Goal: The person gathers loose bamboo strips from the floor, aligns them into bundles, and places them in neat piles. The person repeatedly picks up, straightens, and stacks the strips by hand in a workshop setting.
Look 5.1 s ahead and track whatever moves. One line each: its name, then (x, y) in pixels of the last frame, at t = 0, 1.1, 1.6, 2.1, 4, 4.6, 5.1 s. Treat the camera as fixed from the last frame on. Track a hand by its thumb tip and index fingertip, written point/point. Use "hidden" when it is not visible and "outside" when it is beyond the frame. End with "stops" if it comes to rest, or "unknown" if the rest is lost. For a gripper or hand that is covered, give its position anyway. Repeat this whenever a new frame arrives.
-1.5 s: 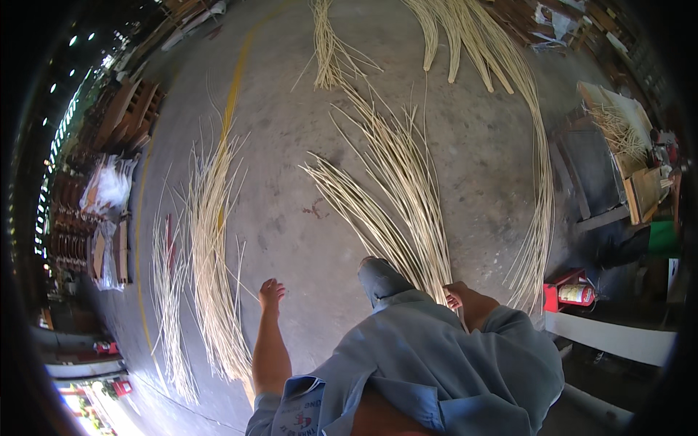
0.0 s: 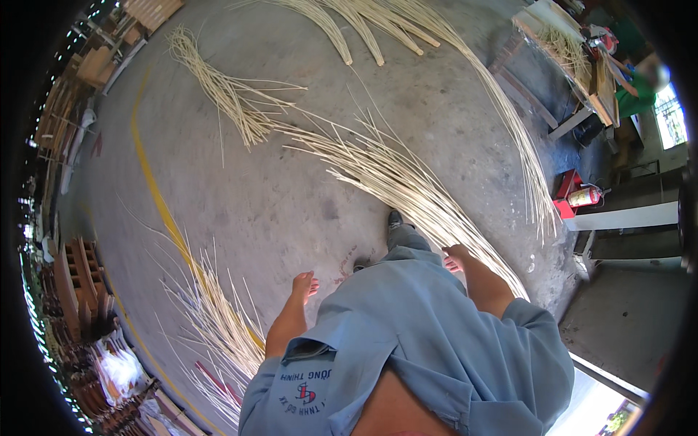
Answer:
left hand: (315, 265)/(317, 269) (267, 114)/(266, 119) (281, 61)/(281, 64) (317, 32)/(315, 35) (357, 97)/(359, 95) stops
right hand: (439, 247)/(443, 255) (369, 188)/(366, 200) (334, 166)/(327, 175) (353, 92)/(352, 99) (311, 103)/(306, 103) (321, 96)/(318, 90) (314, 103)/(311, 97)

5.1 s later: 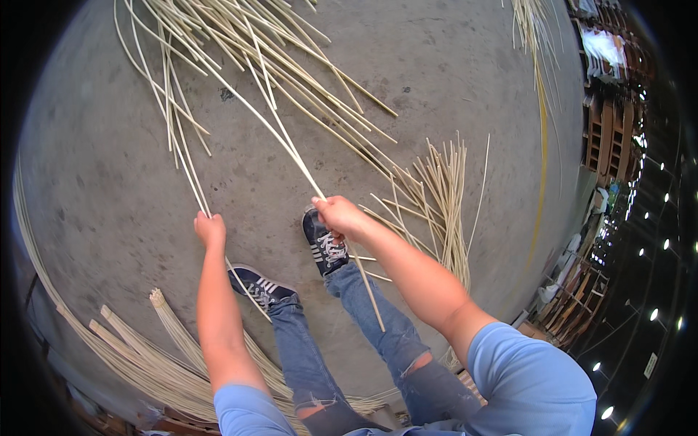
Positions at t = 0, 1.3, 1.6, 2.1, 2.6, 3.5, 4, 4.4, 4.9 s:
few thin bamboo strips: (193, 180) (153, 181) (166, 200) (166, 200) hidden hidden hidden hidden hidden
left hand: (211, 214)/(206, 214) (183, 243)/(184, 245) (226, 365)/(196, 347) outside/(188, 435) unknown
right hand: (311, 199)/(317, 220) (356, 201)/(368, 182) (351, 291)/(367, 236) (539, 249)/(527, 273) (576, 61)/(564, 106) unknown

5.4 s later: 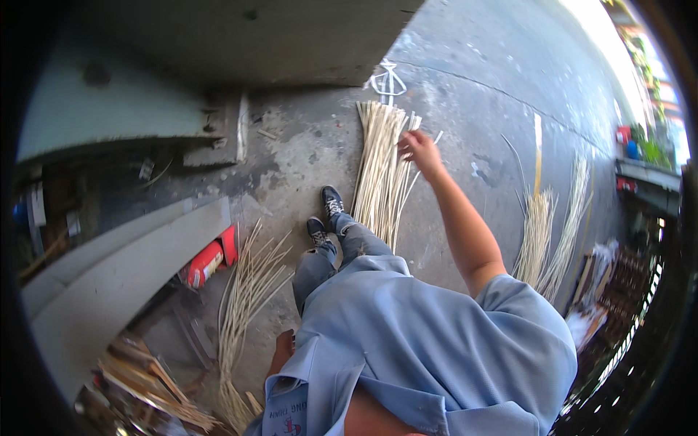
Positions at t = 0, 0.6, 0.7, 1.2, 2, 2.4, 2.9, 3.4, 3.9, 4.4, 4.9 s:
bunch of yellow rubber bands: hidden hidden hidden hidden (179, 385) (179, 385) (179, 385) (180, 376) (199, 402) (252, 408) (307, 357)
left hand: (294, 319)/(299, 323) (271, 250)/(272, 246) (283, 262)/(284, 259) (312, 323)/(314, 320) (326, 385)/(327, 381) (285, 396)/(286, 393) (271, 408)/(273, 405) (256, 411)/(257, 408) (237, 404)/(240, 401) (258, 406)/(254, 395) (309, 347)/(309, 343)
right hand: (404, 137)/(400, 139) (429, 274)/(430, 275) (435, 269)/(436, 270) (425, 231)/(428, 229) (277, 311)/(281, 303) (230, 360)/(228, 355) (184, 385)/(176, 378) (185, 375)/(182, 370) (199, 398)/(200, 397) (256, 404)/(254, 402) (313, 349)/(307, 349)

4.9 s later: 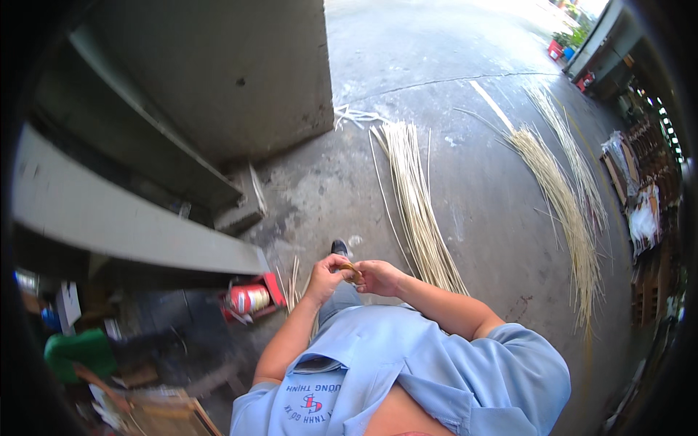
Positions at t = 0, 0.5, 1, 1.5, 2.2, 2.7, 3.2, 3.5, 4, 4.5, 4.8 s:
large bundle of long bamboo strips: (420, 218) (420, 218) (420, 218) (420, 218) (386, 214) (382, 241) (395, 259) (406, 282) (405, 284) (375, 235) (371, 231)
bunch of yellow rubber bands: (350, 271) (335, 175) (320, 201) (306, 198) stops
left hand: (351, 271)/(348, 265) (338, 172)/(337, 169) (325, 193)/(325, 192) (311, 193)/(312, 189) (389, 165)/(390, 169) (387, 194)/(387, 199) (370, 169)/(373, 177) (376, 166)/(380, 171) (381, 170)/(385, 176) (375, 174)/(385, 181) (373, 174)/(385, 180)
right hand: (354, 265)/(349, 270) (367, 172)/(363, 176) (419, 198)/(421, 201) (422, 177)/(429, 183) (389, 167)/(390, 179) (385, 200)/(389, 202) (375, 194)/(381, 197) (374, 191)/(379, 194) (376, 188)/(380, 194) (391, 183)/(390, 185) (394, 184)/(392, 187)

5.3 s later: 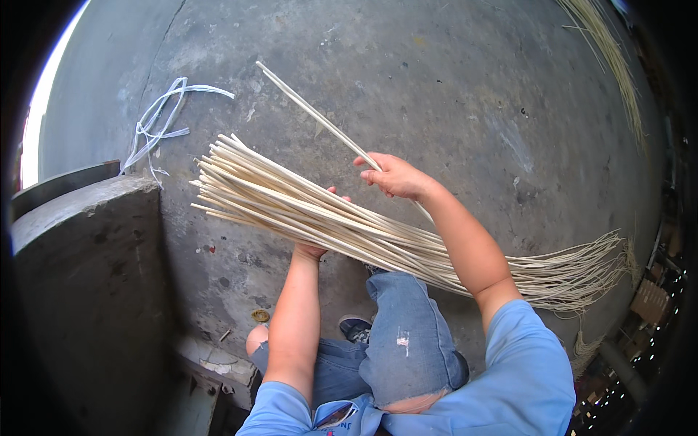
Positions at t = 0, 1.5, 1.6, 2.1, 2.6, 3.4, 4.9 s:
small bunch of bamboo strips: (358, 150) (351, 139) (338, 167) (346, 158) (339, 171) (347, 155) (344, 177)
right hand: (357, 175)/(362, 184) (344, 168)/(353, 169) (334, 194)/(344, 188) (338, 185)/(344, 183) (336, 208)/(342, 202) (341, 184)/(341, 183) (332, 214)/(332, 199)

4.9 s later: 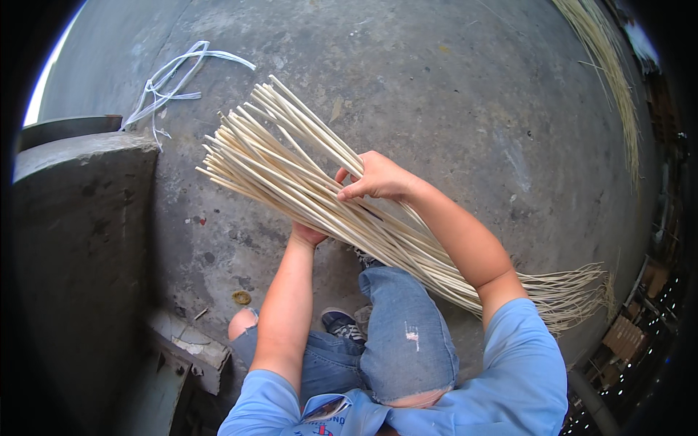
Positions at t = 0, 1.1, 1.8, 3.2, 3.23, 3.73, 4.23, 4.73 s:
small bunch of bamboo strips: (354, 163) (353, 155) (354, 155) (356, 156) (353, 157) (338, 172) (348, 164) (345, 171)
left hand: (300, 182)/(336, 174) (297, 183)/(335, 181) (301, 186)/(334, 182) (306, 188)/(333, 186) (306, 189)/(334, 188) (304, 189)/(328, 189) (305, 188)/(334, 187) (296, 186)/(326, 177)
right hand: (338, 198)/(339, 185) (349, 179)/(346, 176) (348, 175)/(348, 174) (349, 184)/(346, 177) (348, 184)/(345, 177) (325, 198)/(336, 193) (346, 188)/(348, 184) (344, 210)/(341, 192)

